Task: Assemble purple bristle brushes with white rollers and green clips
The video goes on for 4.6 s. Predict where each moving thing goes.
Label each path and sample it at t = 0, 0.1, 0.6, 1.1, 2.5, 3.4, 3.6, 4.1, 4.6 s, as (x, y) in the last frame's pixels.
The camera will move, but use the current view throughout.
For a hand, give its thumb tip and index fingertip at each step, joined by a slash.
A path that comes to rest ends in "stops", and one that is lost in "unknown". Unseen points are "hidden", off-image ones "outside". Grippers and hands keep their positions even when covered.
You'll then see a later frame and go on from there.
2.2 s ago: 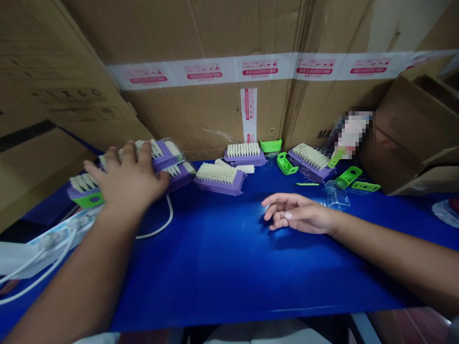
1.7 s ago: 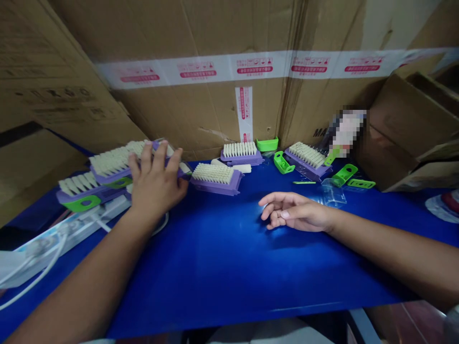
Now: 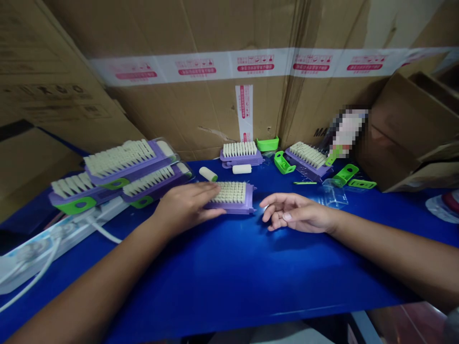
purple bristle brush: (228, 197) (231, 201) (236, 212) (236, 214) (235, 208) (235, 210) (235, 210) (235, 208) (233, 204)
white roller with green end: (242, 169) (242, 169) (242, 169) (242, 169) (242, 169) (242, 169) (240, 169) (266, 172) (276, 175)
left hand: (223, 207)/(221, 192) (226, 212)/(224, 196) (219, 217)/(223, 196) (198, 175)/(200, 178) (223, 222)/(231, 190) (227, 227)/(233, 195) (227, 226)/(232, 195) (226, 225)/(232, 192) (225, 224)/(227, 186)
right hand: (281, 219)/(261, 206) (281, 219)/(261, 207) (281, 220)/(262, 207) (281, 221)/(262, 208) (274, 202)/(274, 195) (246, 175)/(242, 164) (244, 175)/(237, 165) (261, 176)/(265, 172) (274, 175)/(272, 163)

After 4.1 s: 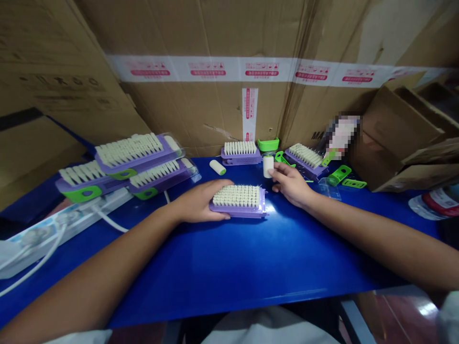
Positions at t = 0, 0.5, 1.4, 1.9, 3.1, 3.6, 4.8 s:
purple bristle brush: (238, 201) (236, 197) (236, 193) stops
white roller with green end: (268, 167) (277, 171) (272, 173) (271, 177) (267, 185) stops
left hand: (228, 218)/(234, 187) (227, 218)/(229, 182) (228, 211)/(226, 184) (229, 207)/(226, 179) stops
right hand: (263, 172)/(266, 169) (274, 171)/(272, 161) (272, 176)/(271, 164) (270, 180)/(269, 168) (264, 193)/(262, 178) (263, 193)/(261, 178) (262, 198)/(262, 178)

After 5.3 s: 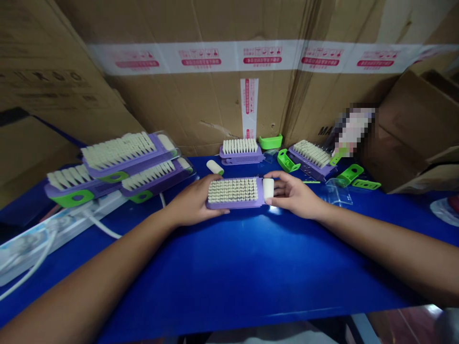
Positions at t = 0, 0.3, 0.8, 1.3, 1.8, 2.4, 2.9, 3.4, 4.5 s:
left hand: (228, 211)/(224, 179) (226, 211)/(224, 179) (226, 210)/(225, 178) (225, 211)/(224, 179) (224, 209)/(225, 178) (226, 207)/(224, 177) (224, 205)/(224, 177) stops
right hand: (264, 206)/(263, 180) (264, 206)/(264, 180) (264, 206)/(264, 181) (264, 198)/(266, 182) (264, 200)/(268, 183) (266, 192)/(269, 183) (266, 192)/(270, 184) (266, 193)/(269, 185) (264, 209)/(268, 186)

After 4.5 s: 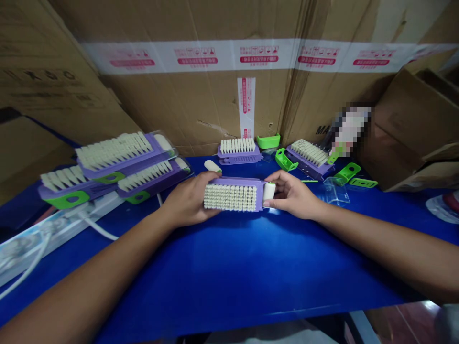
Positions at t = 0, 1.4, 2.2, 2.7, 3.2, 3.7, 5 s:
right hand: (262, 209)/(266, 186) (264, 210)/(257, 180) (264, 210)/(265, 182) (265, 210)/(265, 182) (272, 210)/(265, 182) (272, 211)/(261, 178) (268, 212)/(260, 183)

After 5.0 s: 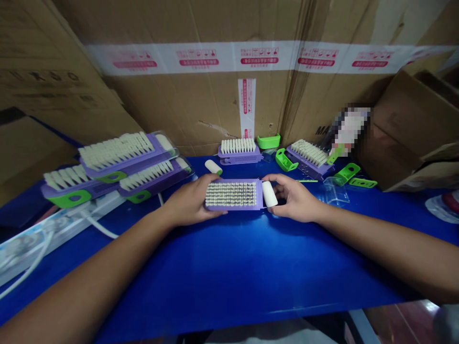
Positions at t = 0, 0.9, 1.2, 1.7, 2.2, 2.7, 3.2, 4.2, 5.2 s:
left hand: (224, 211)/(222, 181) (224, 212)/(223, 182) (224, 212)/(223, 182) (224, 214)/(224, 183) (224, 214)/(223, 184) (224, 213)/(223, 183) (224, 213)/(223, 183) (223, 214)/(223, 183) (225, 210)/(228, 175)
right hand: (268, 211)/(260, 183) (269, 213)/(261, 186) (269, 213)/(262, 186) (269, 215)/(261, 187) (268, 215)/(255, 188) (267, 216)/(254, 188) (267, 216)/(255, 188) (262, 220)/(253, 186) (261, 212)/(259, 183)

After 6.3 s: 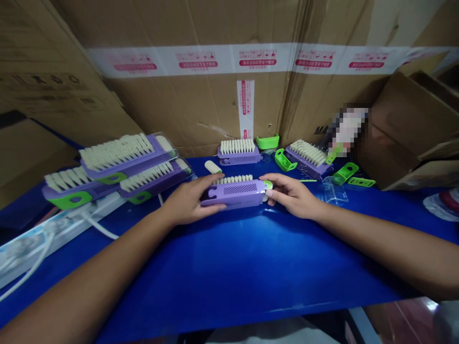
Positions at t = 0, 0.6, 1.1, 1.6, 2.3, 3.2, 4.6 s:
left hand: (224, 205)/(224, 177) (224, 201)/(221, 170) (225, 211)/(223, 174) (219, 207)/(222, 179) (223, 210)/(222, 182) (221, 209)/(223, 183) (214, 203)/(220, 177)
right hand: (263, 195)/(255, 182) (265, 196)/(263, 177) (263, 213)/(258, 181) (265, 207)/(261, 177) (264, 206)/(262, 176) (263, 208)/(261, 179) (266, 191)/(258, 180)

